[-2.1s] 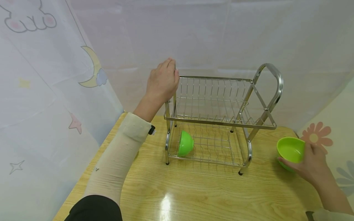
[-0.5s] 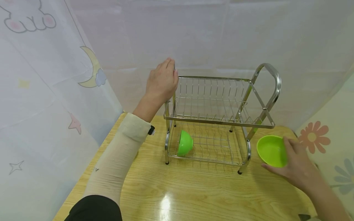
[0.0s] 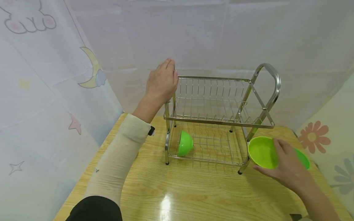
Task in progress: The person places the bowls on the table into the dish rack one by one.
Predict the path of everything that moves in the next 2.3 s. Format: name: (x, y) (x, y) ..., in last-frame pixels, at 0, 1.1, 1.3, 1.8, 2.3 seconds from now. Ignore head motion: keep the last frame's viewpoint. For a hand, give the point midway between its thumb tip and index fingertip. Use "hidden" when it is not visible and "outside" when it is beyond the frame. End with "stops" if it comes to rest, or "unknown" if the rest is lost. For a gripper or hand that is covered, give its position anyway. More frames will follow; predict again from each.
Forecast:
lime yellow-green plastic bowl: (264, 153) (251, 153) (249, 153) (245, 154) (239, 153)
right hand: (270, 152) (257, 153) (254, 153) (249, 154) (243, 153)

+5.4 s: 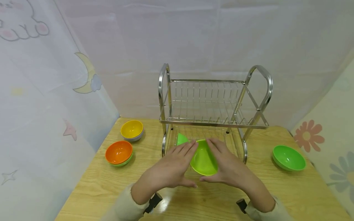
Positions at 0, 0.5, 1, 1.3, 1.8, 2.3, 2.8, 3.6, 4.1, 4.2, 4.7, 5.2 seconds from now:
lime yellow-green plastic bowl: (204, 158) (200, 159) (198, 159) (199, 157) (200, 152) (202, 151) (201, 154) (205, 148) (201, 146) (201, 146) (198, 146) (195, 146)
left hand: (201, 165) (200, 161) (201, 160) (201, 157) (201, 152) (204, 152) (204, 155) (197, 151) (199, 150) (198, 146) (190, 115) (188, 82)
right hand: (208, 160) (203, 161) (200, 161) (201, 159) (208, 148) (205, 146) (204, 147) (206, 142) (201, 141) (201, 141) (197, 141) (193, 141)

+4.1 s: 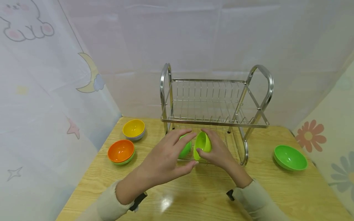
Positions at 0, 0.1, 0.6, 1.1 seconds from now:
left hand: (200, 148) (199, 145) (191, 114) (189, 81)
right hand: (202, 140) (202, 140) (198, 140) (194, 140)

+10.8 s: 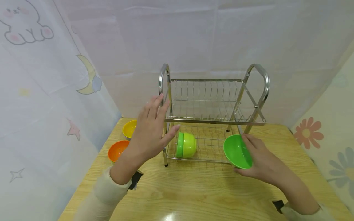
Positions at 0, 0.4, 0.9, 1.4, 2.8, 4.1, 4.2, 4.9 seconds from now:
green plastic bowl: (239, 152) (229, 152) (216, 153) (206, 156) (198, 159) (205, 153) (205, 153) (213, 147)
left hand: (177, 113) (188, 136) (197, 152) (201, 156) (201, 161) (211, 154) (209, 155) (186, 141)
right hand: (242, 152) (232, 152) (220, 154) (210, 157) (201, 159) (207, 147) (206, 148) (213, 142)

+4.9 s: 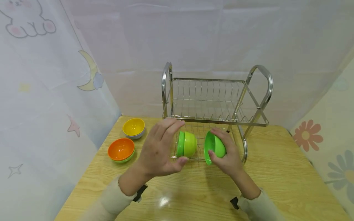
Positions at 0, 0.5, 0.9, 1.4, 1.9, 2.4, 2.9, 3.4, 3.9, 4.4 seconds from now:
green plastic bowl: (214, 147) (213, 145) (210, 145) (205, 144) (202, 145) (200, 145) stops
left hand: (189, 140) (178, 105) (177, 87) (182, 68) (186, 65) (182, 63) (179, 63) unknown
right hand: (214, 142) (212, 139) (208, 138) (203, 138) (199, 139) (196, 139) stops

